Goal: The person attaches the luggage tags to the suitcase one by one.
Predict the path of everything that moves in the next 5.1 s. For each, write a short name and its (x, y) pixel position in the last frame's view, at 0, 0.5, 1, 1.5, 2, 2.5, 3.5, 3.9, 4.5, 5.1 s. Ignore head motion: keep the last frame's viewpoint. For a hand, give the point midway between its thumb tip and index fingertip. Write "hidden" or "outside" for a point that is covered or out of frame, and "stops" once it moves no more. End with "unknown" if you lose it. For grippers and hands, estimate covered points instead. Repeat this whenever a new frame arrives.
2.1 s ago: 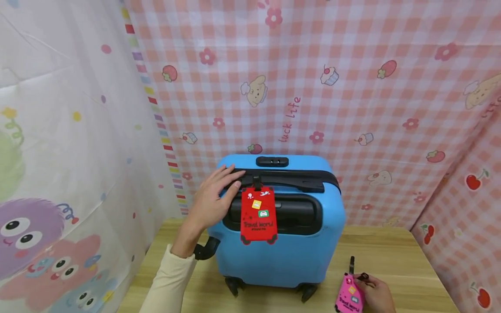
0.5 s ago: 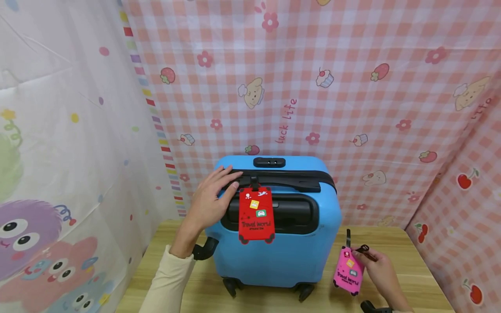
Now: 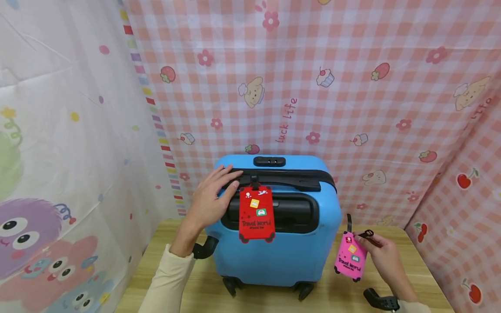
pink luggage tag: (351, 256) (351, 247) (354, 237) (358, 230) (352, 229) (338, 235) (314, 237) (303, 231) (297, 220) (299, 220)
right hand: (348, 229) (350, 219) (352, 209) (356, 201) (350, 197) (332, 200) (303, 202) (294, 197) (287, 188) (288, 188)

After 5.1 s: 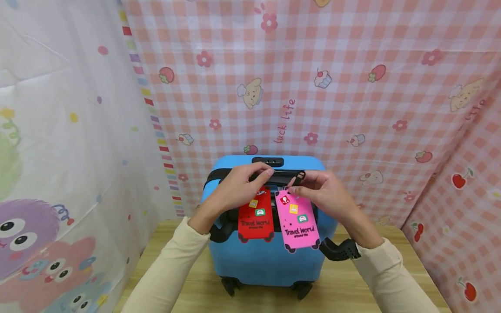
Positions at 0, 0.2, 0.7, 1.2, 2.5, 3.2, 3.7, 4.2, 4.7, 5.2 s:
pink luggage tag: (297, 220) (297, 221) (296, 223) (294, 222) (288, 212) (286, 210) (289, 212) stops
right hand: (286, 188) (286, 189) (285, 189) (285, 190) (278, 183) (279, 178) (289, 169) (288, 172) (285, 173) (282, 174)

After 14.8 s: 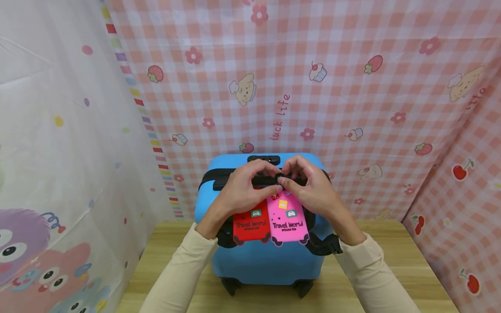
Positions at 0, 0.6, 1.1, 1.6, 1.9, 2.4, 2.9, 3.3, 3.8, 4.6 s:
left hand: (278, 180) (277, 178) (276, 178) (276, 178) (276, 178) (276, 178) (275, 178) (275, 178) (276, 177) (261, 174)

